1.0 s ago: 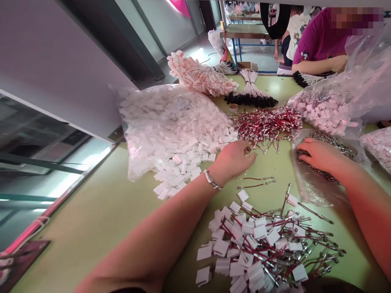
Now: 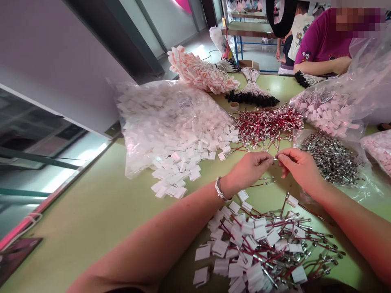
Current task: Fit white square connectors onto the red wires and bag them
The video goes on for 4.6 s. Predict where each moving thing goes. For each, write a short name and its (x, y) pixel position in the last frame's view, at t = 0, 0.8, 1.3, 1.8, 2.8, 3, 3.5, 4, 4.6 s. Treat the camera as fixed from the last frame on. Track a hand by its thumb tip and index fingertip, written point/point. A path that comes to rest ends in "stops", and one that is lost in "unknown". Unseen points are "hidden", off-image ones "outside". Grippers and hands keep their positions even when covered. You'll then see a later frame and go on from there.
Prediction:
red wire with metal ends: (269, 160) (256, 168) (258, 177) stops
red wire with metal ends: hidden hidden (242, 151) (243, 147) (268, 161) (267, 161) (259, 154) (267, 160) (267, 166)
small metal clip: (276, 159) (272, 165) (273, 175) stops
small metal clip: hidden hidden hidden hidden (275, 161) (275, 161) (283, 152) (275, 159) (275, 167)
left hand: (272, 161)/(270, 170) (258, 152)/(258, 155) (240, 152)/(239, 155) (238, 149)/(241, 154) (271, 161)/(270, 169) (270, 163)/(269, 171) (262, 153)/(262, 159) (270, 161)/(270, 167) (269, 166)/(268, 171)
right hand: (279, 155)/(279, 160) (275, 165)/(278, 173) (301, 143)/(297, 146) unknown

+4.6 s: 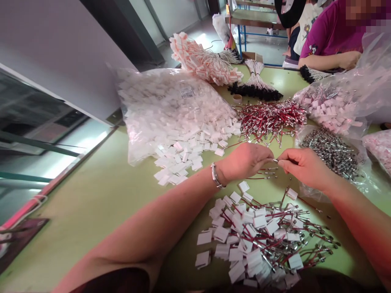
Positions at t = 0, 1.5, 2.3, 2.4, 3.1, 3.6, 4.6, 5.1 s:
red wire with metal ends: (263, 173) hidden hidden hidden hidden hidden (253, 170) (245, 164)
red wire with metal ends: (266, 169) (260, 164) (257, 167) (258, 166) (254, 171) (253, 171) hidden hidden
red wire with metal ends: (269, 160) hidden hidden hidden (251, 161) stops
white square connector: hidden (229, 152) (244, 164) (244, 164) (247, 174) (245, 172) hidden hidden
white square connector: hidden hidden hidden hidden hidden hidden (200, 164) (235, 162)
left hand: (271, 160)/(269, 165) (229, 158)/(233, 148) (244, 157)/(242, 164) (244, 158)/(243, 164) (250, 170)/(245, 175) (248, 168)/(243, 171) (199, 169)/(196, 172) (237, 164)/(233, 163)
right hand: (279, 165)/(283, 172) (257, 165)/(259, 170) (254, 168)/(259, 177) (256, 167)/(258, 172) (256, 172)/(258, 178) (255, 175)/(258, 185) (261, 160)/(263, 162) (254, 164)/(254, 168)

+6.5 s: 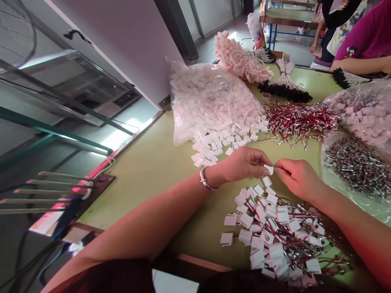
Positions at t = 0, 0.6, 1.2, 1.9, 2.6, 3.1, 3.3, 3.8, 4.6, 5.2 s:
red wire with metal ends: hidden (274, 166) (283, 159) (280, 164) (285, 173) hidden hidden hidden hidden hidden
red wire with metal ends: (279, 158) (279, 158) (279, 158) (279, 158) (279, 158) (281, 157) (284, 156) (279, 162) (281, 167) (289, 197)
white square connector: hidden (234, 147) (265, 153) (272, 162) (271, 168) hidden hidden hidden hidden hidden
white square connector: hidden hidden hidden hidden hidden (245, 143) (250, 142) (266, 157) (270, 163) (274, 193)
left hand: (270, 172)/(270, 168) (234, 152)/(230, 152) (264, 148)/(266, 149) (274, 162)/(271, 159) (260, 150)/(257, 146) (245, 149)/(241, 148) (248, 150)/(249, 151) (267, 158)/(274, 144) (271, 164)/(272, 160) (266, 145)/(261, 152)
right hand: (276, 169)/(277, 177) (277, 165)/(278, 168) (281, 161)/(281, 165) (279, 165)/(279, 172) (276, 176)/(283, 186) (284, 158)/(285, 161) (286, 157)/(287, 162) (279, 163)/(279, 169) (277, 167)/(279, 176) (282, 186)/(290, 194)

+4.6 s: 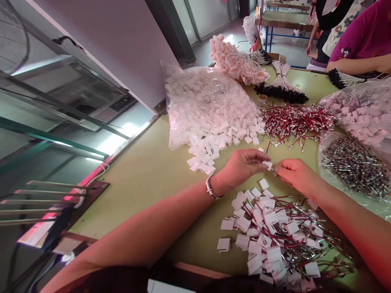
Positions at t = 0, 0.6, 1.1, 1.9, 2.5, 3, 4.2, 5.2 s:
red wire with metal ends: (279, 169) (287, 200) (295, 191) stops
red wire with metal ends: (269, 145) (269, 145) (269, 145) (276, 162) (289, 158) (290, 157) (287, 160) (285, 154)
white square connector: (268, 165) (272, 195) (280, 183) stops
white square connector: hidden hidden (260, 149) (258, 163) (276, 151) (279, 156) (271, 159) hidden
small metal clip: hidden hidden hidden hidden hidden hidden (324, 148) (288, 155)
left hand: (268, 167)/(269, 163) (263, 148)/(258, 155) (261, 154)/(260, 159) (256, 164)/(263, 162) (276, 147)/(279, 145) (281, 154)/(281, 153) (272, 154)/(271, 153) (286, 155)/(283, 164)
right hand: (274, 169)/(277, 178) (279, 188)/(288, 197) (285, 158)/(282, 163) (280, 162)/(278, 164) (284, 159)/(286, 167) (286, 161)/(287, 168) (322, 150)/(319, 154) (292, 157)/(285, 159)

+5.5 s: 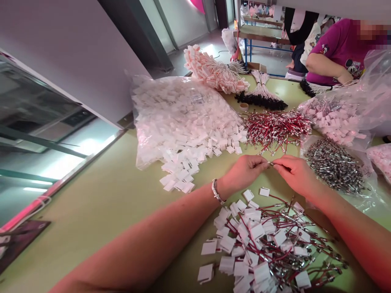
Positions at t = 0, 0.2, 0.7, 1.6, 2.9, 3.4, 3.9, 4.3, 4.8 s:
red wire with metal ends: (266, 164) (266, 167) (266, 169) (277, 205) hidden hidden hidden hidden hidden
small metal clip: hidden hidden hidden (286, 144) (271, 163) (273, 165) (270, 160) (266, 159) (267, 160)
left hand: (268, 165)/(267, 174) (269, 167)/(267, 177) (268, 169)/(267, 178) (271, 206)/(269, 213) (265, 166)/(271, 160) (270, 163)/(271, 171) (268, 162)/(265, 172) (265, 159)/(262, 170) (265, 160)/(264, 171)
right hand: (276, 165)/(270, 169) (275, 168)/(270, 173) (275, 169)/(270, 175) (288, 143)/(292, 152) (276, 164)/(272, 166) (315, 161)/(312, 163) (300, 154)/(297, 154) (293, 147)/(292, 150) (291, 143)/(291, 144)

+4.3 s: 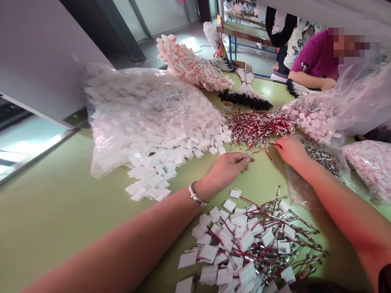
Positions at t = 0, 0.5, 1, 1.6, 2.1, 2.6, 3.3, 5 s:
red wire with metal ends: hidden (271, 143) (265, 161) (259, 172) (259, 181) stops
red wire with metal ends: hidden hidden hidden (268, 154) (268, 152) (241, 147) (263, 161) (253, 180)
small metal clip: (252, 160) (252, 161) (259, 162) (263, 172) (267, 178) stops
left hand: (250, 159)/(247, 170) (251, 161)/(249, 172) (256, 164)/(256, 171) (260, 172)/(257, 177) (255, 161)/(252, 172) (246, 142)/(247, 151) (268, 163)/(266, 170) (265, 159)/(264, 161)
right hand: (278, 147)/(278, 150) (276, 142)/(276, 143) (267, 160)/(264, 163) (266, 171)/(269, 178) (270, 156)/(271, 160) (292, 160)/(293, 163) (300, 162)/(301, 166) unknown

